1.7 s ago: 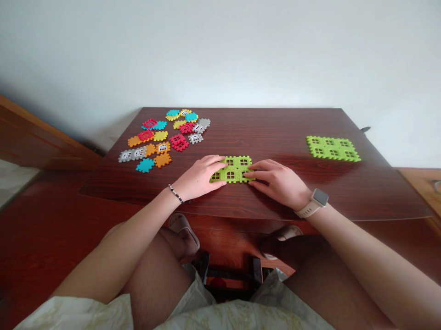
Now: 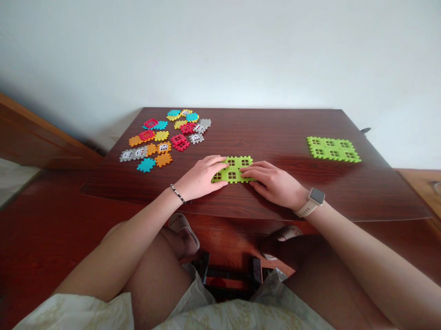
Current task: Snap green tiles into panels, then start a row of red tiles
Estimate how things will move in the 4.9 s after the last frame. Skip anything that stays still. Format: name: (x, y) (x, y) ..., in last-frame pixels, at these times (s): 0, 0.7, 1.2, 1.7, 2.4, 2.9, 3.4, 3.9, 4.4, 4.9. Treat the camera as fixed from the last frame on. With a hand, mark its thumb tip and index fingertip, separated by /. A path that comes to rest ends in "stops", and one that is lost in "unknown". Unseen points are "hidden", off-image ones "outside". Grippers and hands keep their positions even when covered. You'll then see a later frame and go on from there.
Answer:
green window tile panel: (233, 170) (233, 169) (232, 170) (235, 170) (237, 171) (241, 166) (244, 162) stops
right hand: (251, 182)/(238, 179) (251, 182)/(240, 181) (251, 180)/(240, 179) (250, 180)/(245, 157) (251, 175)/(248, 158) (257, 170)/(256, 143) (262, 162)/(263, 146) (261, 162)/(264, 157) (260, 162)/(264, 163) (260, 162)/(266, 166)

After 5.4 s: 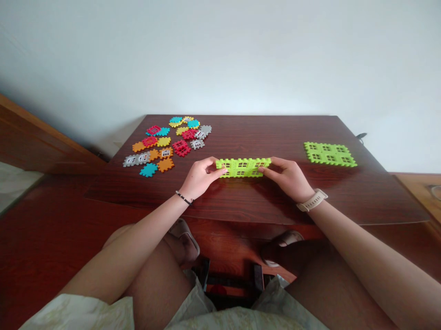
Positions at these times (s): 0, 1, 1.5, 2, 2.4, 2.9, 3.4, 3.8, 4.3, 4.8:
left hand: (227, 170)/(224, 170) (226, 172)/(222, 172) (229, 174)/(224, 174) (231, 173)/(228, 172) (239, 176)/(237, 173) (241, 176)/(237, 175) (240, 175)/(234, 174) (240, 174)/(232, 176) (239, 174)/(234, 174) (235, 173)/(229, 175)
right hand: (257, 168)/(265, 174) (257, 169)/(264, 173) (257, 171)/(271, 179) (255, 172)/(261, 174) (253, 173)/(256, 174) (253, 174)/(257, 177) (251, 174)/(255, 175) (251, 175)/(255, 176) (251, 175)/(254, 173) (255, 174)/(258, 175)

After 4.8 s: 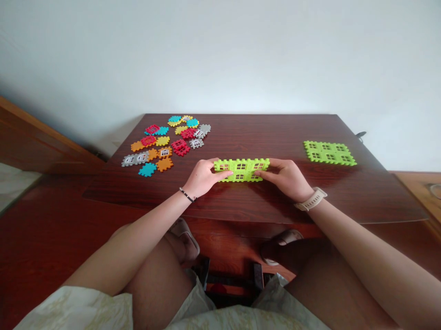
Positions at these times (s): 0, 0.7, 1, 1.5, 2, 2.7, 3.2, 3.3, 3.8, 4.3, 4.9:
left hand: (233, 172)/(227, 174) (234, 173)/(228, 174) (241, 175)/(236, 175) (239, 173)/(233, 173) (225, 168)/(216, 170) (222, 169)/(216, 173) (221, 169)/(215, 171) (221, 169)/(215, 171) (222, 169)/(216, 173) (232, 173)/(228, 172) (235, 174)/(233, 171)
right hand: (253, 173)/(256, 174) (252, 174)/(255, 173) (247, 176)/(251, 175) (249, 173)/(253, 173) (255, 171)/(257, 169) (258, 170)/(267, 176) (261, 170)/(266, 171) (260, 170)/(265, 172) (260, 170)/(265, 172) (256, 173)/(257, 175) (257, 170)/(254, 168)

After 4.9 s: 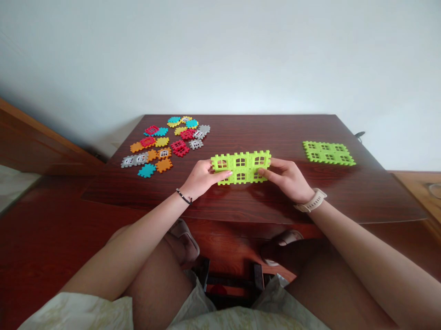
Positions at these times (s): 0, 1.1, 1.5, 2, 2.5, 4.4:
green window tile panel: (241, 169) (244, 171) (245, 169) (246, 162) (249, 164) (331, 149)
left hand: (235, 174)/(232, 172) (239, 174)/(235, 173) (240, 173)/(237, 169) (231, 166)/(226, 169) (237, 167)/(232, 169) (232, 166)/(232, 170)
right hand: (256, 171)/(253, 169) (250, 172)/(250, 172) (252, 170)/(252, 171) (256, 168)/(264, 143) (244, 183)/(248, 142) (328, 158)/(319, 143)

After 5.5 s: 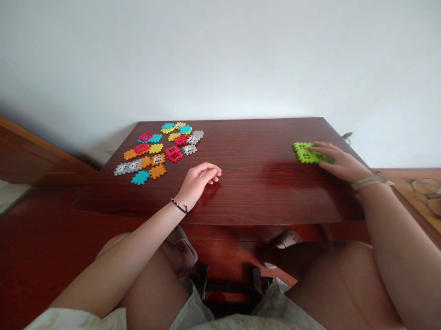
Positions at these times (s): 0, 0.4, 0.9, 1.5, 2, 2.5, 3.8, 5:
left hand: (220, 170)/(220, 174) (219, 170)/(220, 173) (219, 170)/(220, 173) (219, 169)/(220, 172) (222, 172)/(223, 175) (229, 189)/(236, 176) (227, 190)/(232, 176) (170, 156)/(165, 145)
right hand: (317, 161)/(307, 148) (316, 161)/(307, 148) (317, 161)/(309, 147) (318, 157)/(311, 140) (264, 173)/(254, 158) (233, 198)/(224, 177) (233, 198)/(225, 179) (237, 200)/(228, 181)

